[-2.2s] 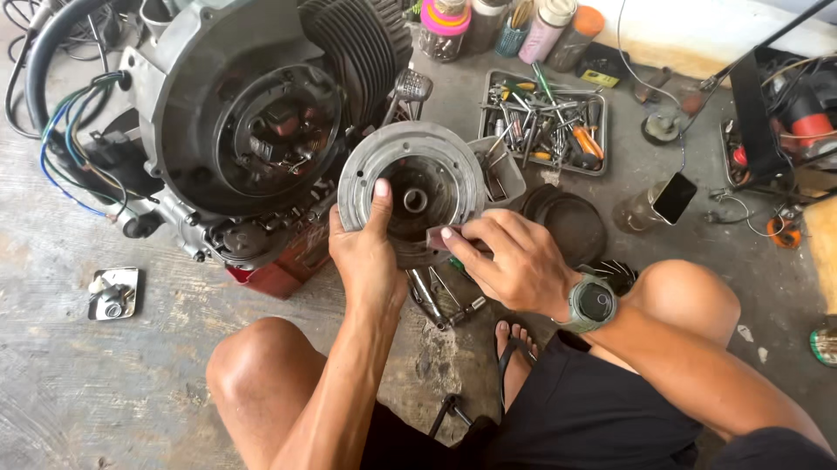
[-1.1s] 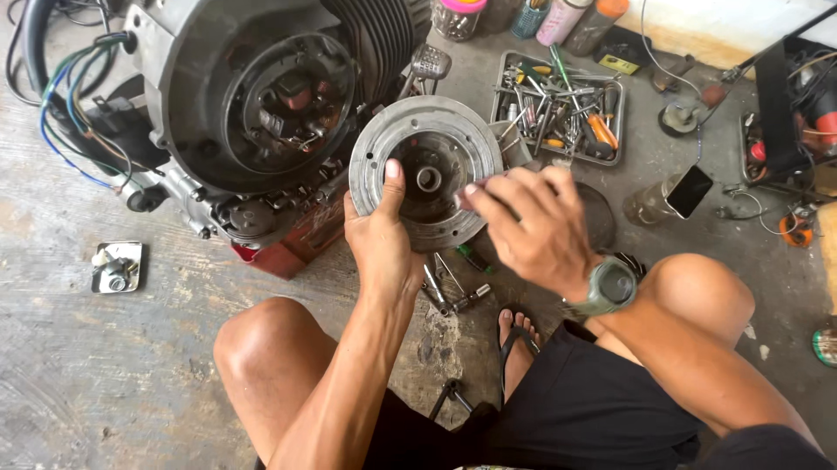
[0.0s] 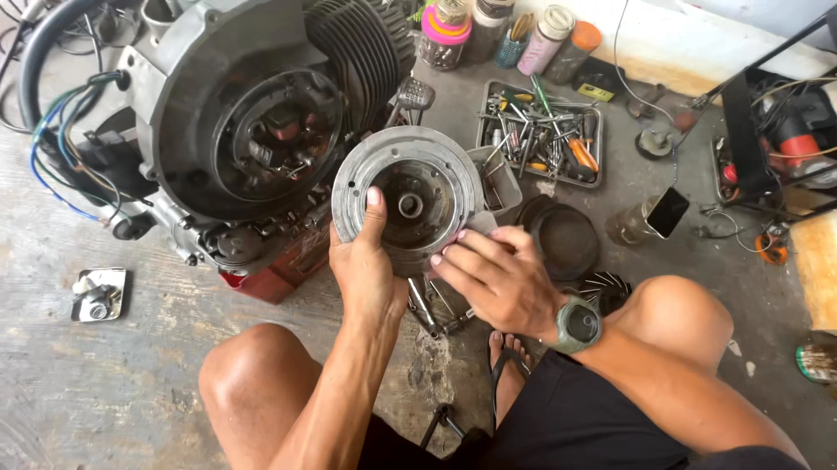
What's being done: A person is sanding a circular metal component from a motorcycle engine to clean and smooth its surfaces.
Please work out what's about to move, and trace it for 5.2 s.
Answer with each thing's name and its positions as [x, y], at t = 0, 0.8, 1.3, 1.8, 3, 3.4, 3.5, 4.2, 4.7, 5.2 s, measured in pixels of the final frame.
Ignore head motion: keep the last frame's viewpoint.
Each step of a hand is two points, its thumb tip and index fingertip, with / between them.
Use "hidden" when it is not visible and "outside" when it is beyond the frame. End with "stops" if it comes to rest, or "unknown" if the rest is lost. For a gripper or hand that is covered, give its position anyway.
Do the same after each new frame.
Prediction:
round silver metal flywheel: [408, 201] [410, 199] [414, 198] [439, 203] [420, 197] [419, 198] [421, 194] [424, 195] [428, 192] [452, 194]
piece of reddish sandpaper: [471, 230] [489, 216] [496, 208] [539, 196] [514, 202] [505, 221] [524, 196] [513, 201] [525, 212] [527, 226]
left hand: [371, 182]/[360, 189] [370, 182]/[360, 182] [373, 184]/[363, 184] [423, 209]/[402, 194] [414, 216]/[402, 210] [413, 215]/[404, 207] [410, 216]/[401, 209] [416, 210]/[407, 206] [407, 207]/[404, 204] [423, 199]/[375, 160]
right hand: [456, 274]/[432, 263] [462, 270]/[448, 270] [485, 252]/[468, 237] [532, 239]/[495, 231] [496, 266]/[477, 247] [491, 270]/[469, 253] [507, 247]/[482, 230] [496, 235]/[470, 229] [551, 183]/[529, 178] [520, 199]/[516, 185]

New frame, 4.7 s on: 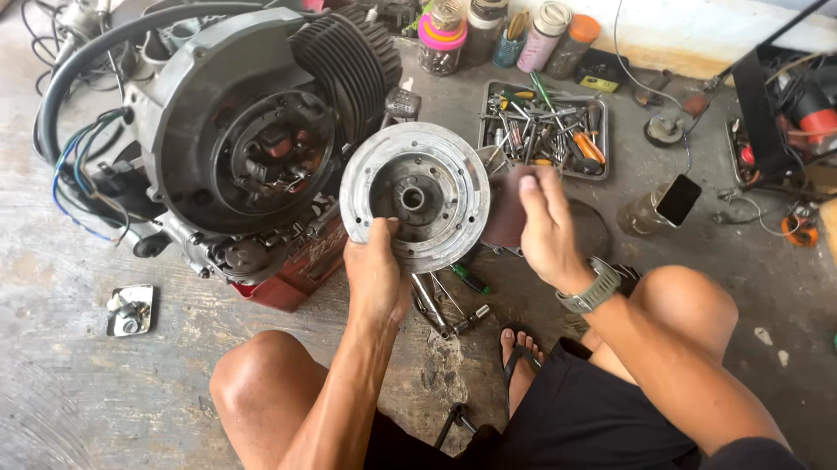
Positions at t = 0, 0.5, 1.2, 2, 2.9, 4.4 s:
round silver metal flywheel: [415, 197] [432, 198] [470, 212] [458, 226] [469, 228] [464, 235]
piece of reddish sandpaper: [510, 209] [509, 223] [557, 213] [542, 204] [536, 232] [544, 207]
left hand: [395, 212]/[393, 210] [403, 204]/[357, 171] [470, 310]/[450, 172] [449, 302]/[456, 198] [485, 294]/[446, 247] [411, 210]/[439, 230]
right hand: [531, 179]/[512, 176] [500, 197]/[497, 184] [530, 180]/[528, 178] [513, 204]/[508, 179] [509, 189]/[497, 199] [522, 177]/[546, 217]

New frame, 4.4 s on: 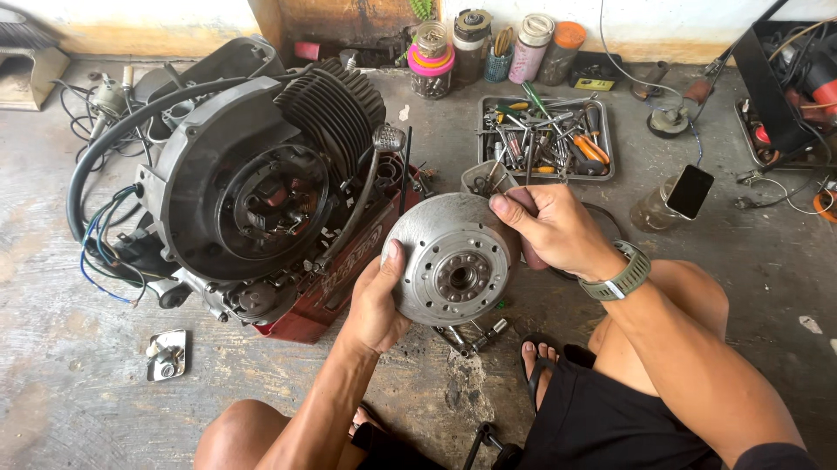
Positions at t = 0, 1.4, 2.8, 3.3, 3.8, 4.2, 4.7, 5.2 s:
round silver metal flywheel: [451, 260] [450, 262] [430, 249] [436, 257] [431, 251] [425, 254] [430, 259] [432, 254]
piece of reddish sandpaper: [527, 225] [515, 190] [451, 214] [442, 220] [447, 206] [431, 239] [433, 237] [443, 224]
left hand: [396, 242]/[429, 257] [449, 290]/[442, 280] [434, 280]/[419, 269] [442, 287]/[425, 275] [440, 280]/[424, 272] [435, 287]/[425, 277] [444, 288]/[425, 283] [444, 289]/[431, 278]
right hand: [502, 198]/[530, 234] [517, 212]/[541, 205] [469, 234]/[456, 235] [463, 242]/[445, 235] [469, 232]/[453, 220] [454, 278]/[435, 263] [463, 269]/[440, 260] [467, 258]/[442, 246]

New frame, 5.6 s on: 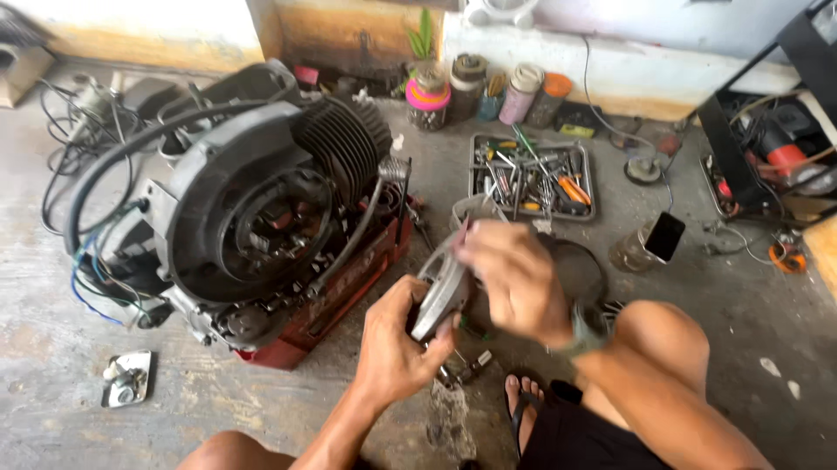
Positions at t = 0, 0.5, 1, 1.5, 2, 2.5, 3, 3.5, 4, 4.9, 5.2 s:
piece of reddish sandpaper: [463, 236] [455, 235] [456, 235] [457, 232] [450, 244] [450, 249] [452, 253] [447, 267] [445, 271] [464, 238] [459, 241]
right hand: [483, 263]/[462, 255] [475, 259]/[457, 248] [474, 256]/[459, 247] [475, 250]/[457, 238] [474, 266]/[455, 260] [480, 275]/[457, 268] [478, 274]/[461, 270] [470, 292]/[457, 287] [473, 308]/[450, 294] [487, 264]/[468, 254] [484, 270]/[460, 261]

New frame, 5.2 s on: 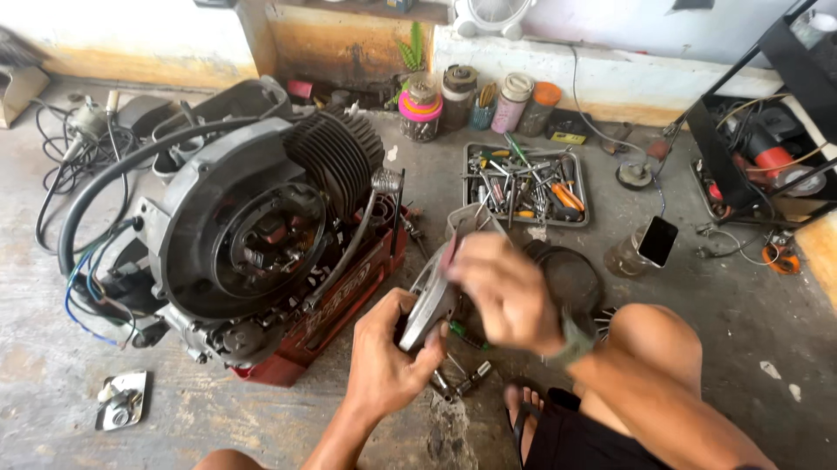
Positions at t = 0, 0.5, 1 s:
right hand: [475, 285]/[452, 276] [467, 276]/[446, 269] [457, 281]/[440, 273]

